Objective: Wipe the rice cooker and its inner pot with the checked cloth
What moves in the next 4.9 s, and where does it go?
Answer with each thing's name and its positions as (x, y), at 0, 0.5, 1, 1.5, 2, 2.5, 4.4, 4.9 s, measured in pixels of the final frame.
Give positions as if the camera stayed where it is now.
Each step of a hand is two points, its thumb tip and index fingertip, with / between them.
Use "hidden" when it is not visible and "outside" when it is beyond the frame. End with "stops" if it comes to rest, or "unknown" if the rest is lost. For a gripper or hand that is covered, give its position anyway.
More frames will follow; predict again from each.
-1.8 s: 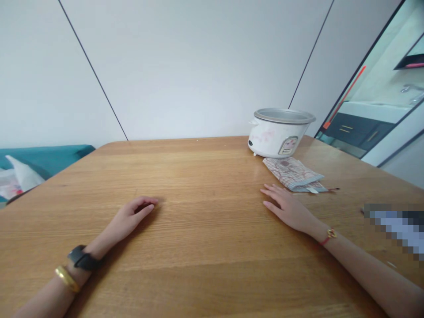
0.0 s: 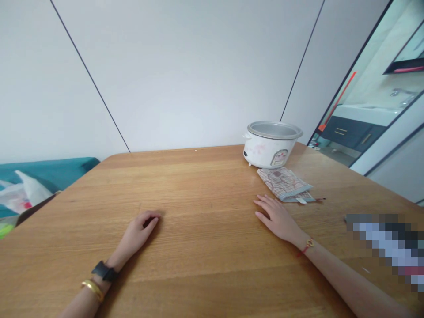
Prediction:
white rice cooker with inner pot: (270, 145) (270, 145) (270, 145) (270, 145) (270, 145) (270, 144) (139, 156) (139, 156)
checked cloth: (285, 184) (285, 184) (285, 184) (285, 184) (285, 184) (285, 184) hidden (170, 212)
left hand: (159, 219)/(160, 218) (159, 219)/(161, 217) (158, 217)/(159, 217) (157, 218)/(159, 218) (197, 178)/(197, 179) (238, 132)/(245, 132) (122, 191)/(121, 188) (184, 222)/(177, 209)
right hand: (257, 213)/(254, 203) (257, 212)/(254, 202) (257, 212)/(254, 202) (257, 213)/(253, 202) (303, 142)/(299, 144) (309, 126)/(291, 130) unknown

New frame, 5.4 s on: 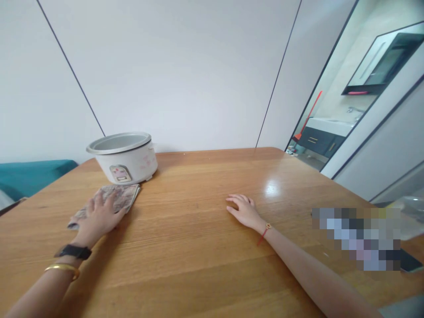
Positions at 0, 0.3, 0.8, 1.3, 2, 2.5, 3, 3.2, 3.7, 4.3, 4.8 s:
white rice cooker with inner pot: (124, 158) (124, 158) (120, 159) (115, 158) stops
checked cloth: (107, 205) (121, 201) (121, 201) (121, 201) (108, 201) stops
left hand: (128, 199)/(119, 186) (144, 165)/(133, 148) (132, 162)/(125, 146) (128, 161)/(120, 145) (133, 204)/(126, 198) (162, 216)/(162, 210) (157, 215)/(158, 215) stops

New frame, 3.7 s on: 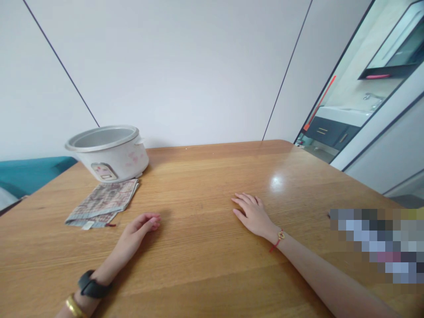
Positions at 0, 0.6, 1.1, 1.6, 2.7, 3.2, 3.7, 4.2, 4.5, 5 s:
left hand: (158, 219)/(159, 218) (158, 220)/(160, 219) (158, 220)/(160, 219) (159, 220)/(161, 219) (160, 222)/(161, 223) stops

